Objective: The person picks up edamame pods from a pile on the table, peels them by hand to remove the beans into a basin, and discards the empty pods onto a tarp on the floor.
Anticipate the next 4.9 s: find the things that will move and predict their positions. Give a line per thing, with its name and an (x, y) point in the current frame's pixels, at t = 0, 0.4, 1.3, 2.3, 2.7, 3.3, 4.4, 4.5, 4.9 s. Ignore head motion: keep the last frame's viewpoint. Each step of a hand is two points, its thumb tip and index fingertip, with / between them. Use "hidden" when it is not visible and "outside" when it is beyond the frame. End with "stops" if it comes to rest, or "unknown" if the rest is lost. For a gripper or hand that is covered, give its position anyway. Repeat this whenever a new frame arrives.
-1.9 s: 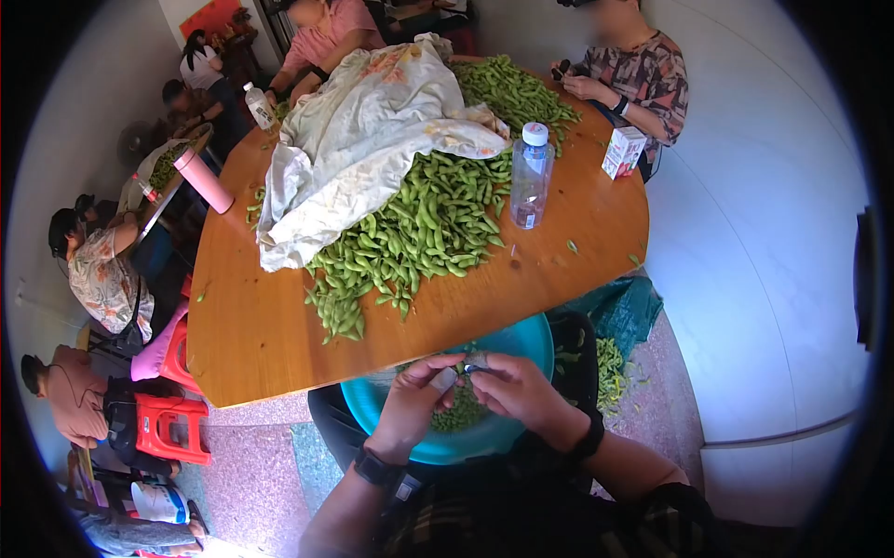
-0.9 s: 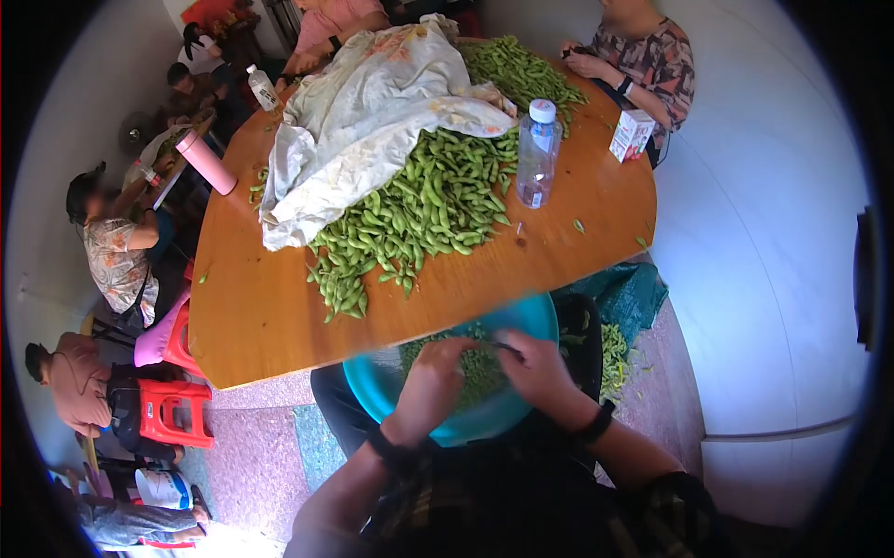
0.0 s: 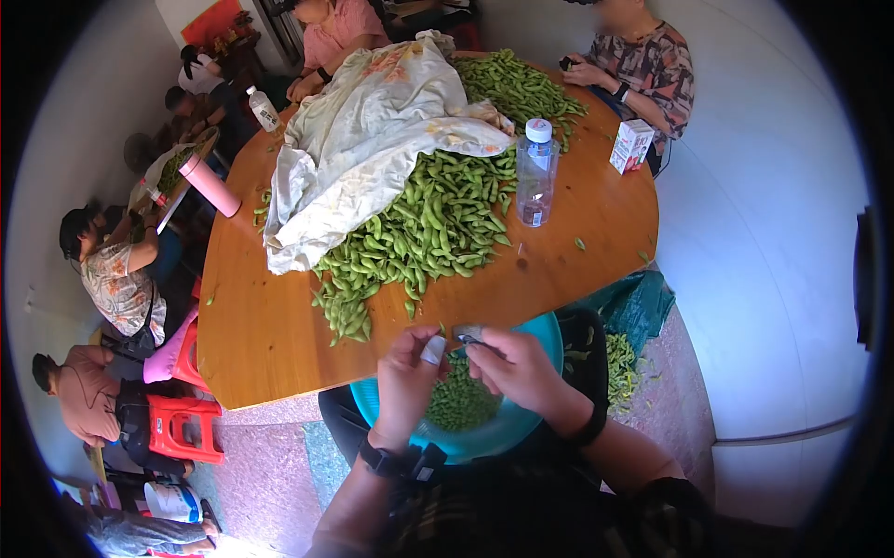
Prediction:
small knife with teal handle: (469, 339) (470, 357) (482, 366) (497, 376) (496, 381) (496, 376) (517, 358) (544, 348) (639, 366)
green edamame pod: (444, 335) (455, 351) (467, 371) (483, 373) (483, 374) (485, 371) (502, 355) (531, 348) hidden
left hand: (439, 342)/(439, 331) (455, 367)/(448, 351) (452, 377)/(462, 365) (472, 371)/(477, 365) (471, 373)/(475, 368) (476, 377)/(475, 369) (484, 372)/(488, 346) (479, 373)/(491, 355) (489, 385)/(493, 382)
right hand: (472, 350)/(467, 356) (470, 368)/(471, 379) (484, 375)/(479, 381) (496, 387)/(489, 384) (492, 391)/(490, 389) (488, 385)/(485, 381) (516, 369)/(511, 362) (543, 357)/(538, 347) (638, 371)/(638, 369)

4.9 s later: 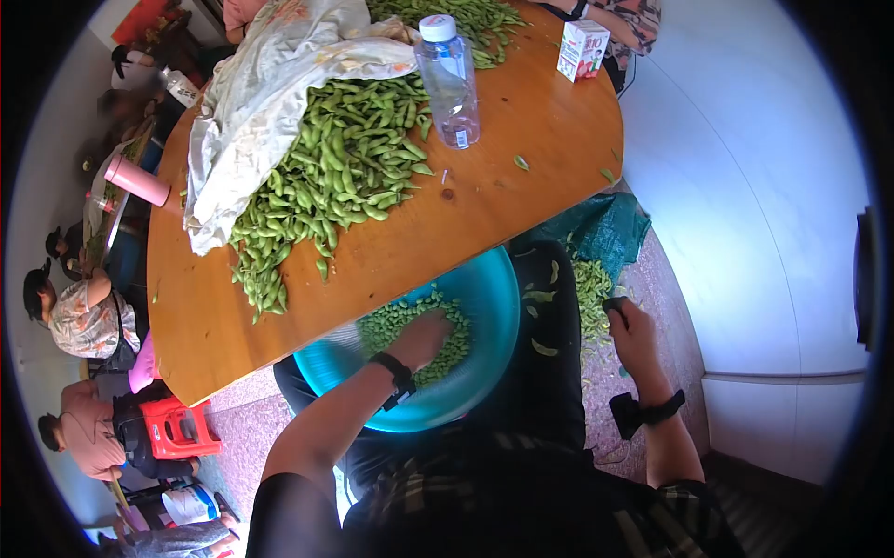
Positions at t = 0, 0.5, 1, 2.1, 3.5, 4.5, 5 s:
small knife with teal handle: (613, 307) (508, 326) (426, 349) (430, 346) (596, 333) (401, 315) (380, 333)
green edamame pod: hidden hidden hidden hidden hidden (359, 300) (371, 337)
left hand: (442, 336)/(448, 331) (436, 327)/(433, 320) (403, 356)/(405, 335) (402, 345)/(406, 337) (429, 340)/(425, 343) (350, 311)/(347, 298) (357, 337)/(363, 318)
right hand: (612, 313)/(612, 310) (508, 333)/(502, 327) (426, 361)/(437, 373) (428, 356)/(430, 358) (591, 338)/(595, 334) (408, 333)/(400, 328) (382, 345)/(386, 355)

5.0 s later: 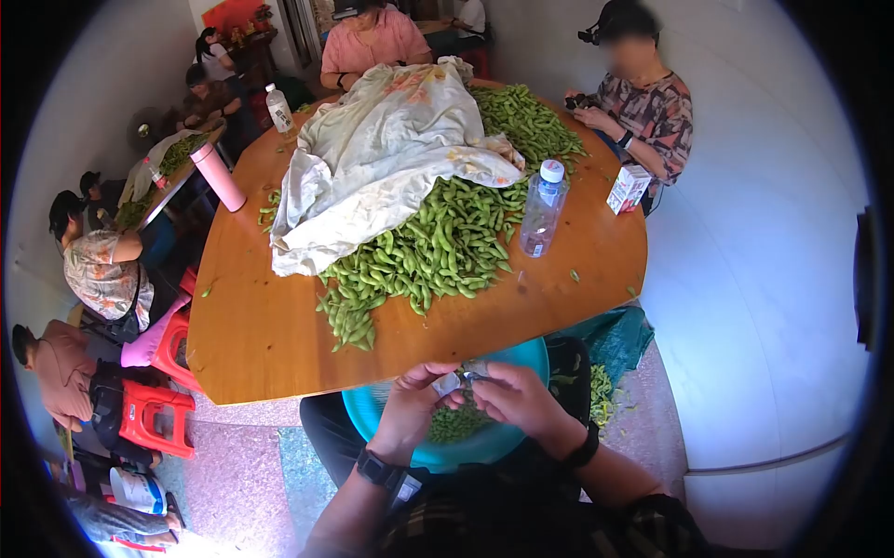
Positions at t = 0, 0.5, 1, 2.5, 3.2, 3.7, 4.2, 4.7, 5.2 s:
small knife with teal handle: (475, 377) (472, 384) (481, 384) hidden (473, 365) (459, 370) (462, 366) (558, 376) (522, 396)
left hand: (450, 378)/(456, 365) (452, 401)/(456, 368) (460, 396)/(462, 361) (448, 412)/(465, 398) (379, 341)/(377, 336) (391, 361)/(392, 334) (408, 375)/(415, 354) (477, 422)/(471, 418) (489, 402)/(493, 385)
right hand: (476, 385)/(474, 394) (473, 393)/(464, 380) (478, 391)/(477, 380) (584, 345)/(579, 335) (475, 376)/(465, 365) (460, 377)/(455, 371) (463, 373)/(462, 368) (553, 384)/(547, 380) (523, 402)/(521, 405)

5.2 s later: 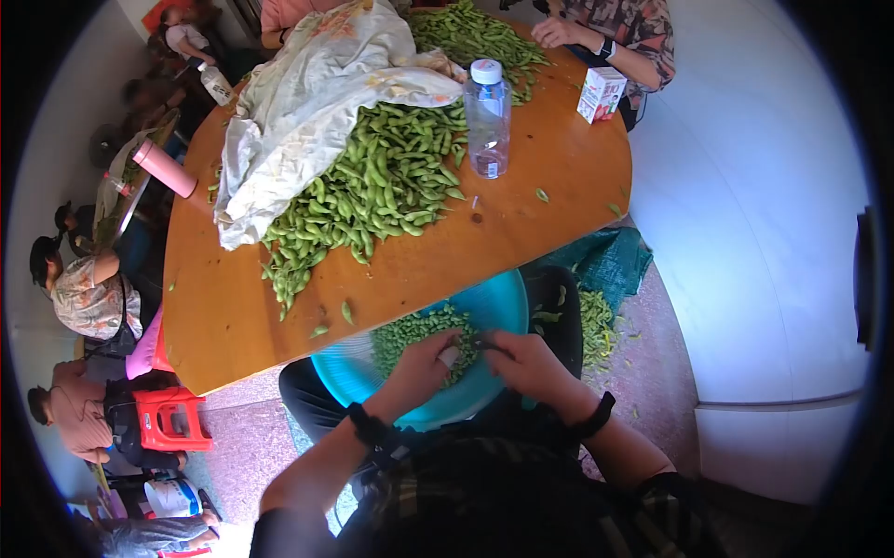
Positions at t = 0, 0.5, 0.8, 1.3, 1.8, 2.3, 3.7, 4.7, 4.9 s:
small knife with teal handle: (489, 346) (431, 352) (432, 349) (439, 343) (426, 350) (434, 345) stops
green edamame pod: (465, 345) (420, 343) (421, 335) (420, 339) (414, 340) (419, 341) hidden hidden hidden
green edamame pod: (346, 312) (346, 312) (346, 312) (346, 312) (346, 312) (346, 312) (420, 340) (425, 353) (427, 355)
left hand: (455, 354)/(460, 333) (419, 358)/(413, 322) (414, 358)/(413, 326) (408, 347)/(414, 330) (401, 350)/(414, 330) (407, 346)/(419, 328) (404, 342)/(403, 331) (409, 361)/(418, 335) (406, 362)/(417, 338)
right hand: (489, 354)/(489, 356) (434, 365)/(437, 365) (429, 359)/(424, 346) (437, 357)/(435, 353) (433, 360)/(427, 352) (439, 353)/(429, 342) (436, 356)/(442, 365) (433, 365)/(437, 375) (434, 362)/(430, 367)

